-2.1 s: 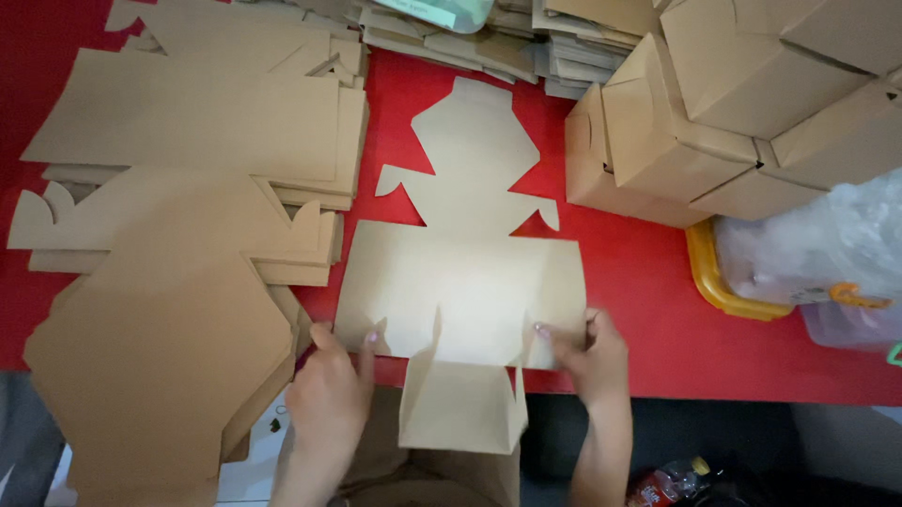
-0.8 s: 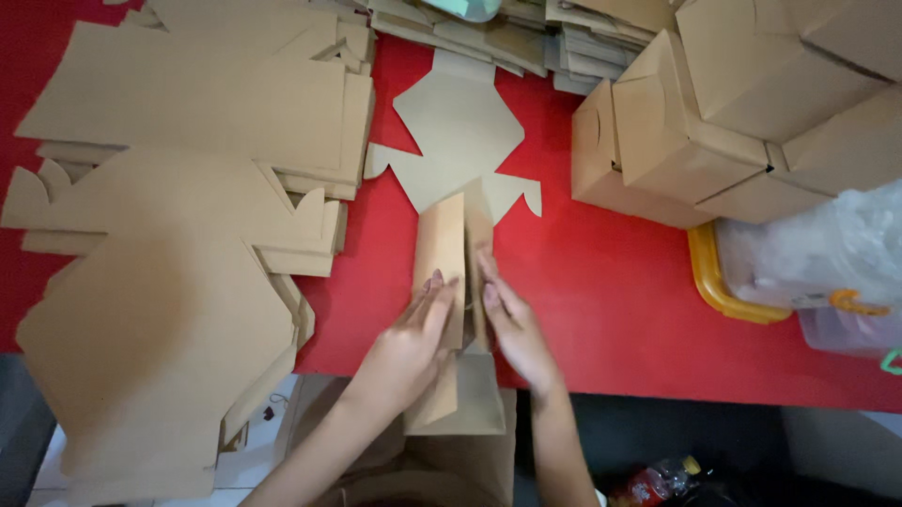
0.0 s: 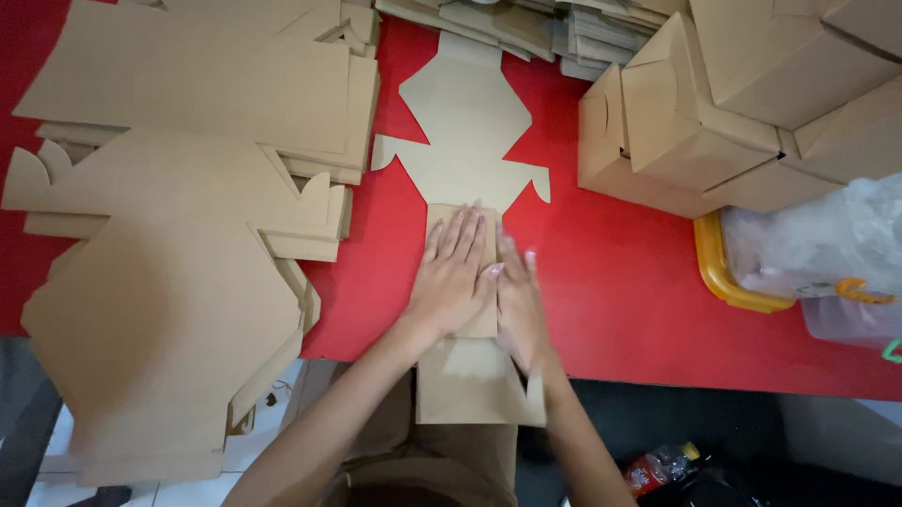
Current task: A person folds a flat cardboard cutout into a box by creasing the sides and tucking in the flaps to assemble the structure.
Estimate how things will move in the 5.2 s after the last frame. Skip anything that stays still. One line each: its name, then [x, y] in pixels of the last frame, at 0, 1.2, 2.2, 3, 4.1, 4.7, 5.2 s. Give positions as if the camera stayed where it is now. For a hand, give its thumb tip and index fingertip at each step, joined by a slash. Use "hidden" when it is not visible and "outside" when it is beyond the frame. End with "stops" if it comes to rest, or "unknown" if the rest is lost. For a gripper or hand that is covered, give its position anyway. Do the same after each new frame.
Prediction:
brown cardboard box cutout: [461, 237] [463, 263] [456, 263] [454, 259] [452, 256] [461, 262] [459, 259]
left hand: [499, 267]/[485, 220] [418, 239]/[420, 228] [476, 314]/[482, 245] [483, 313]/[482, 246] [485, 315]/[481, 246] [492, 170]/[486, 133] [502, 188]/[494, 139]
right hand: [480, 273]/[480, 244] [503, 189]/[514, 186] [494, 187]/[522, 177] [495, 163]/[477, 187] [481, 136]/[534, 119] [512, 105]/[519, 93] [538, 112]/[530, 111]

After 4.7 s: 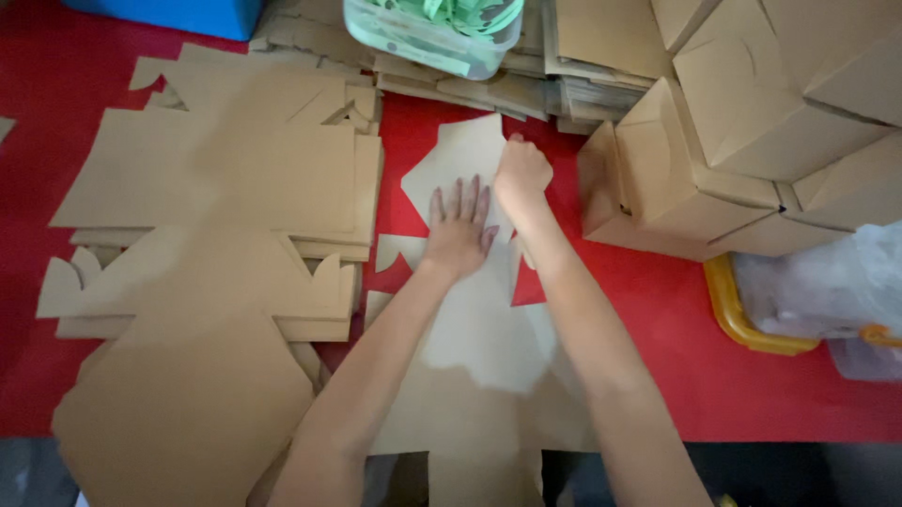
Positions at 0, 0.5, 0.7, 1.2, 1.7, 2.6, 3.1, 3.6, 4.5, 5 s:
brown cardboard box cutout: [472, 317] [470, 315] [470, 316] [469, 316] [472, 340] [463, 337] [468, 335] [465, 344] [475, 340] [469, 336]
left hand: [496, 228]/[488, 191] [507, 245]/[496, 197] [508, 244]/[488, 191] [447, 234]/[407, 219] [443, 232]/[417, 228] [429, 241]/[425, 215] [473, 309]/[449, 244] [523, 324]/[475, 261] [434, 209]/[422, 193] [490, 210]/[450, 172]
right hand: [512, 162]/[518, 149] [537, 169]/[530, 168] [495, 159]/[493, 128] [460, 184]/[460, 150] [522, 199]/[541, 157] [447, 280]/[470, 232] [438, 300]/[453, 241] [494, 271]/[486, 224] [471, 240]/[471, 220] [450, 247]/[445, 216]

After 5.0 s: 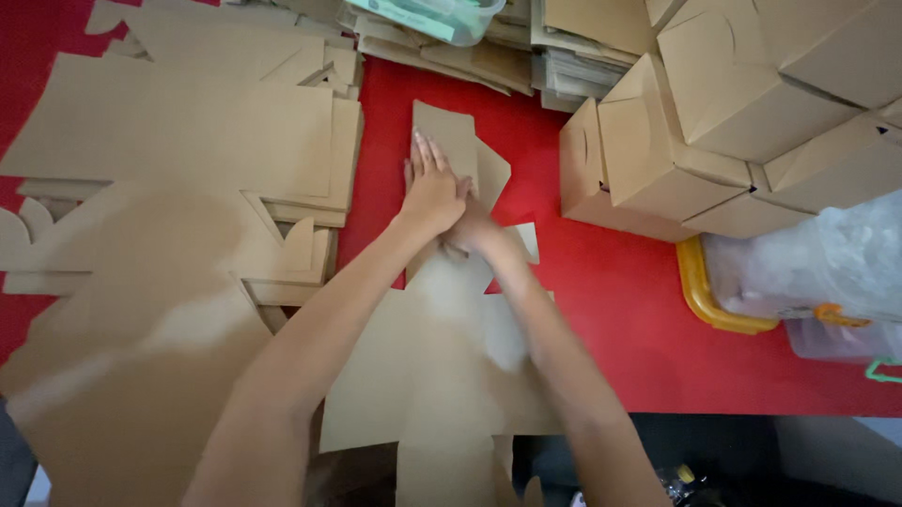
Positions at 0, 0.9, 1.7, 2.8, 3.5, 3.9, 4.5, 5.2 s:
brown cardboard box cutout: [445, 310] [448, 298] [453, 301] [437, 259] [438, 254] [436, 256] [433, 252] [475, 246]
left hand: [471, 182]/[432, 142] [459, 166]/[414, 127] [423, 157]/[412, 128] [382, 230]/[374, 189] [396, 250]/[377, 200] [394, 245]/[386, 201] [313, 299]/[361, 269] [473, 293]/[464, 270]
right hand: [429, 220]/[426, 189] [432, 128]/[445, 103] [428, 148]/[421, 126] [505, 166]/[505, 169] [538, 213]/[535, 198] [495, 267]/[492, 250] [501, 270]/[498, 245] [563, 296]/[547, 261]

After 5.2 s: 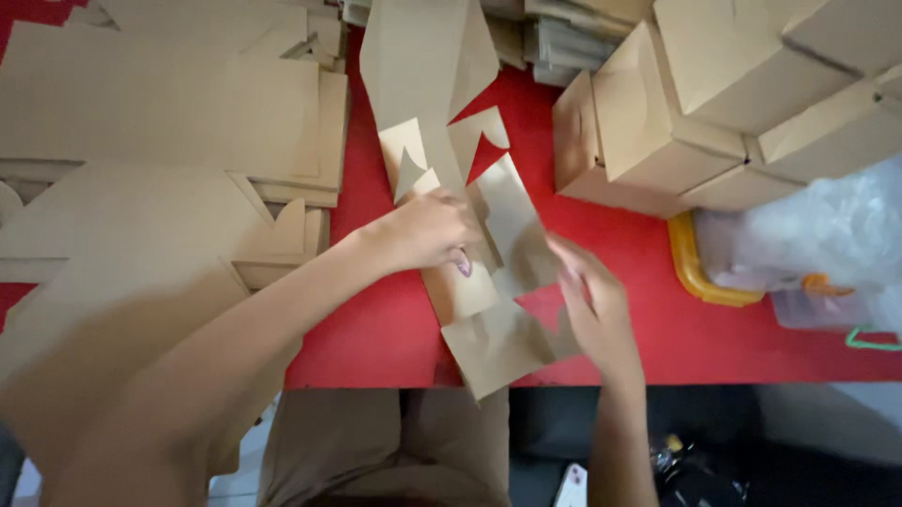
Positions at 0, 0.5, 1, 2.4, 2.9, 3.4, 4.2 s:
brown cardboard box cutout: [472, 225] [463, 220] [457, 225] [454, 199] [458, 200] [461, 199] [452, 187]
left hand: [470, 273]/[461, 250] [480, 260]/[463, 258] [472, 259]/[468, 264] [442, 240]/[446, 247] [434, 228]/[431, 214] [380, 174]/[366, 139] [389, 166]/[386, 176]
right hand: [564, 273]/[547, 238] [524, 341]/[516, 334] [509, 281]/[510, 298] [443, 267]/[475, 249] [442, 263]/[458, 243] [471, 243]/[484, 257] [465, 219]/[464, 244]

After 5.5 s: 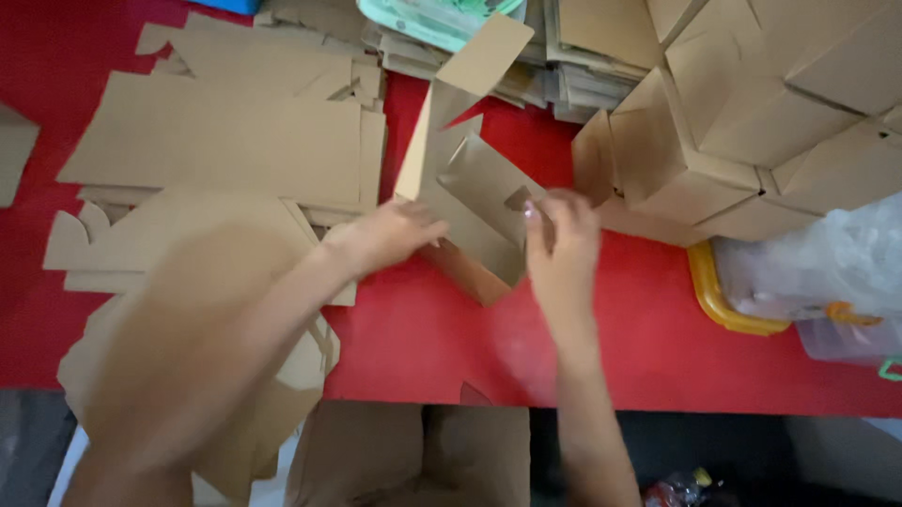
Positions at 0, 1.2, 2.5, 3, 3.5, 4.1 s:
brown cardboard box cutout: [472, 211] [471, 236] [464, 228] [463, 222] [465, 220] [461, 227]
left hand: [435, 234]/[444, 230] [488, 202]/[486, 214] [507, 198]/[502, 216] [507, 201]/[501, 219] [508, 204]/[504, 219] [499, 207]/[495, 219]
right hand: [529, 202]/[538, 202] [558, 254]/[550, 275] [535, 222]/[529, 224] [538, 221]/[529, 230] [535, 224]/[528, 235] [524, 217]/[516, 227]

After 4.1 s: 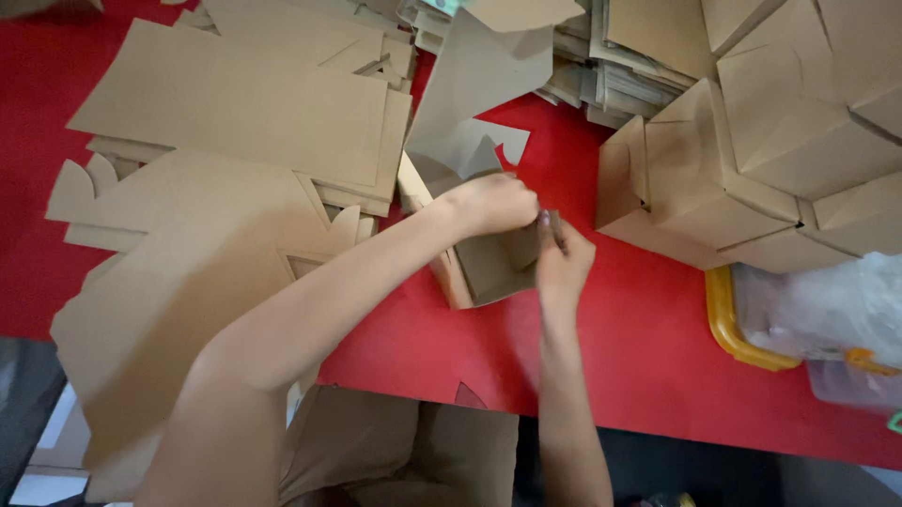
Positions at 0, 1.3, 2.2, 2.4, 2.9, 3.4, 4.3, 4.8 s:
brown cardboard box cutout: [476, 223] [469, 228] [446, 226] [448, 221] [472, 271] [496, 270] [512, 261] [511, 260]
left hand: [518, 207]/[512, 219] [499, 211]/[489, 212] [506, 186]/[459, 200] [502, 294]/[462, 282] [425, 370]/[457, 356] [458, 315]/[456, 312] [472, 308]/[474, 309] [473, 309]/[480, 314]
right hand: [544, 221]/[534, 230] [532, 221]/[513, 234] [488, 257]/[470, 271] [561, 234]/[557, 242] [564, 303]/[552, 294] [535, 345]/[545, 366] [547, 314]/[557, 318] [549, 320]/[547, 320]

